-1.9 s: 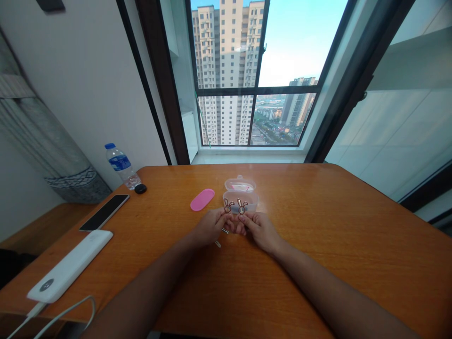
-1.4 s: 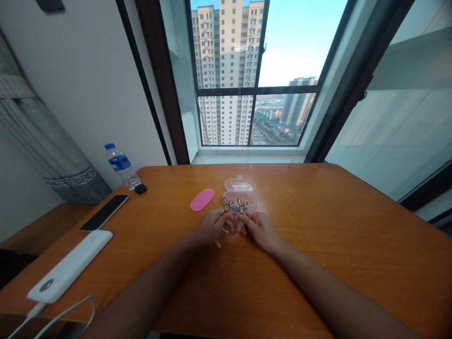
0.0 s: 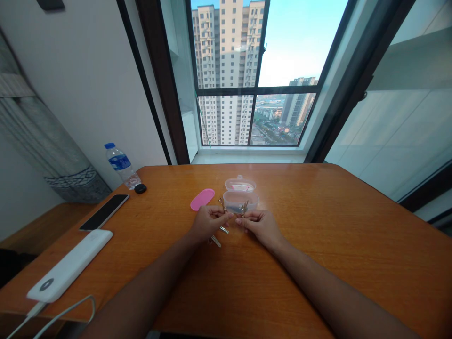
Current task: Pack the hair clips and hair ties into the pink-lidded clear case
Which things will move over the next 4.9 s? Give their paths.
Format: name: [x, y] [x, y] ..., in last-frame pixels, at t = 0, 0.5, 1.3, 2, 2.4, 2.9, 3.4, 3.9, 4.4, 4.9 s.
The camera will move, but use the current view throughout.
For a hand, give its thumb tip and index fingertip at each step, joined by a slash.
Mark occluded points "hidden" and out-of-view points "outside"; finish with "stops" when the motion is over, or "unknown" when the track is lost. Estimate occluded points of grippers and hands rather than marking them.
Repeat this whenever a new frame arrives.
bunny-shaped hair clip: [223, 206] [227, 209] [228, 209] [226, 202] [228, 206] [229, 211] [232, 217] [232, 216] [246, 198] [234, 202]
bunny-shaped hair clip: [245, 207] [246, 210] [244, 209] [244, 205] [242, 207] [238, 210] [242, 214] [239, 216] [248, 197] [237, 202]
left hand: [233, 215]/[229, 222] [234, 217]/[225, 224] [234, 218]/[224, 223] [228, 210]/[230, 221] [229, 211]/[233, 217] [233, 217]/[235, 216] [236, 225]/[238, 216] [231, 222]/[235, 215] [225, 208]/[225, 197] [220, 207]/[224, 203]
right hand: [236, 221]/[239, 222] [235, 222]/[245, 226] [236, 221]/[245, 225] [241, 213]/[236, 222] [240, 216]/[235, 212] [237, 220]/[238, 208] [237, 222]/[240, 217] [237, 218]/[236, 216] [254, 202]/[253, 199] [251, 198]/[249, 193]

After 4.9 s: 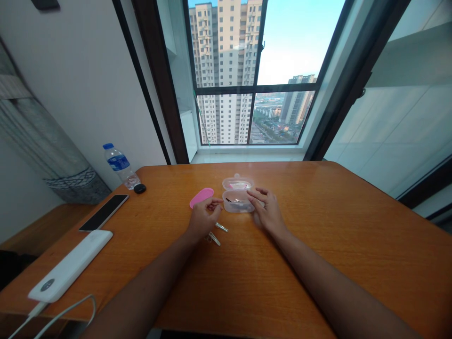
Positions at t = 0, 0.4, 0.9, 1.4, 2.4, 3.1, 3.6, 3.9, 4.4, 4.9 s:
white and gold hair clip: [221, 227] [221, 227] [218, 223] [221, 217] [227, 211] [230, 212] [229, 212] [230, 210] [228, 211] [228, 214]
white and gold hair clip: [214, 239] [214, 239] [213, 237] [221, 233] [234, 208] [236, 212] [239, 211] [237, 209] [236, 211] [234, 217]
left hand: [220, 206]/[223, 202] [213, 215]/[221, 217] [219, 226]/[221, 225] [220, 218]/[219, 218] [230, 220]/[228, 203] [231, 213]/[234, 206] [232, 215]/[230, 207] [232, 218]/[230, 209] [233, 219]/[226, 212] [234, 221]/[226, 214]
right hand: [251, 197]/[249, 191] [254, 200]/[248, 197] [222, 254]/[211, 247] [229, 238]/[225, 242] [237, 216]/[234, 212] [237, 215]/[234, 211] [238, 214]/[239, 212] [237, 218]/[238, 210] [236, 218]/[237, 215] [233, 224]/[232, 219]

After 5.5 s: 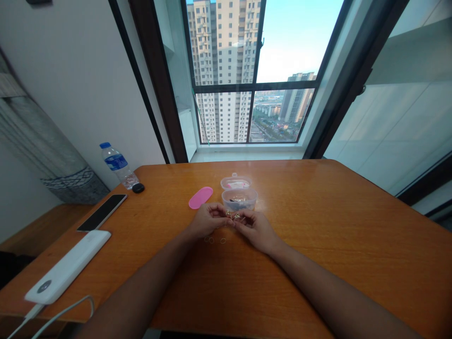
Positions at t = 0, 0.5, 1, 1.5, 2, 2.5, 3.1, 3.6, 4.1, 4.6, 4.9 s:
clear plastic case: [238, 197] [238, 197] [238, 197] [238, 198] [230, 204] [227, 206] [234, 202] stops
white and gold hair clip: [230, 214] [232, 212] [234, 213] [227, 198] [227, 200] [229, 207] hidden hidden hidden hidden hidden
white and gold hair clip: [237, 217] [239, 213] [238, 215] [229, 200] [229, 202] [232, 208] hidden hidden hidden hidden hidden
left hand: [233, 223]/[226, 216] [233, 222]/[230, 213] [231, 217]/[230, 209] [224, 204]/[221, 197] [221, 203]/[220, 196] [221, 203]/[225, 198] [223, 204]/[224, 194] [197, 222]/[205, 219] [201, 229]/[202, 231] [206, 226]/[206, 230] [207, 225]/[207, 227]
right hand: [230, 222]/[228, 219] [234, 218]/[233, 216] [234, 221]/[232, 211] [248, 208]/[245, 194] [242, 211]/[239, 209] [241, 210]/[239, 208] [245, 210]/[246, 206] [247, 207]/[246, 204] [234, 237]/[227, 239] [228, 244]/[227, 243] [229, 242]/[229, 242]

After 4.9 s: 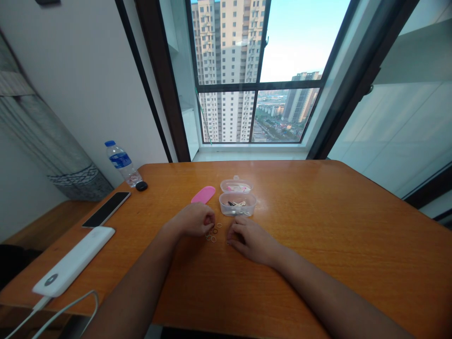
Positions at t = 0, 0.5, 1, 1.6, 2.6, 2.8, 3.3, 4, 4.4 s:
pink oval lid: [203, 196] [203, 196] [203, 196] [203, 196] [203, 196] [203, 196] [205, 196] [212, 188] [238, 199]
left hand: [209, 224]/[209, 226] [209, 223]/[213, 225] [212, 224]/[217, 225] [217, 226]/[216, 228] [222, 233]/[224, 234] [222, 228]/[222, 230] [208, 200]/[201, 188] [211, 196]/[207, 184] [229, 212]/[231, 199]
right hand: [231, 242]/[231, 241] [232, 241]/[229, 241] [233, 238]/[232, 240] [234, 234]/[233, 235] [235, 234]/[233, 237] [235, 235]/[233, 238] [237, 232]/[232, 232] [235, 232]/[226, 228] [247, 207]/[246, 194]

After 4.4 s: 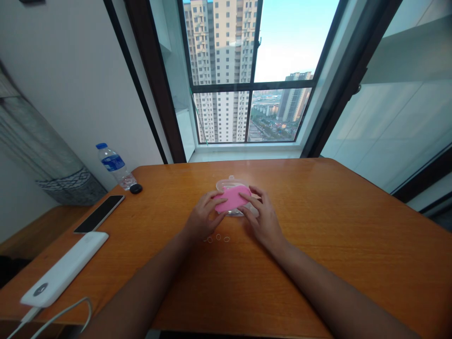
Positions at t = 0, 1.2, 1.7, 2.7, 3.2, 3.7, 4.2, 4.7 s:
small pale hair tie: [227, 239] [227, 239] [227, 239] [227, 239] [227, 239] [226, 238] [227, 233] [227, 227]
small pale hair tie: [218, 237] [218, 237] [218, 237] [218, 237] [218, 237] [219, 236] [221, 233] [223, 229]
left hand: [225, 212]/[227, 199] [220, 206]/[223, 198] [222, 208]/[223, 197] [221, 209]/[225, 200] [207, 205]/[207, 203] [216, 237]/[217, 235] [216, 237]/[217, 238] [223, 236]/[222, 234]
right hand: [243, 206]/[241, 193] [242, 205]/[242, 199] [241, 209]/[241, 194] [240, 210]/[236, 194] [235, 224]/[227, 219] [229, 237]/[225, 239] [232, 235]/[229, 237] [233, 227]/[227, 225]

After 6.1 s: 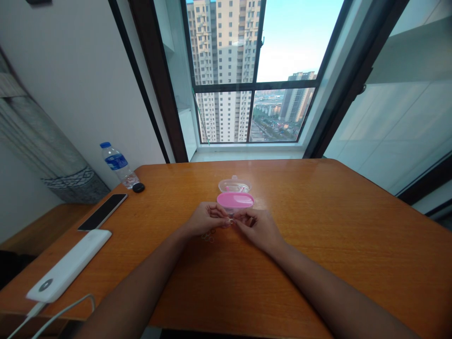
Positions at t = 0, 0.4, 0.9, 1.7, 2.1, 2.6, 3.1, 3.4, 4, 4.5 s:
left hand: [230, 224]/[226, 218] [230, 227]/[226, 219] [233, 227]/[230, 224] [232, 223]/[227, 222] [233, 222]/[229, 222] [225, 211]/[225, 210] [226, 214]/[216, 185] [228, 218]/[221, 187] [228, 218]/[223, 189] [225, 215]/[222, 189]
right hand: [235, 221]/[233, 218] [235, 224]/[231, 220] [236, 223]/[232, 217] [232, 225]/[227, 215] [234, 222]/[230, 216] [249, 202]/[249, 201] [248, 201]/[250, 201] [250, 201]/[251, 200] [251, 201]/[253, 200] [257, 196]/[254, 199]

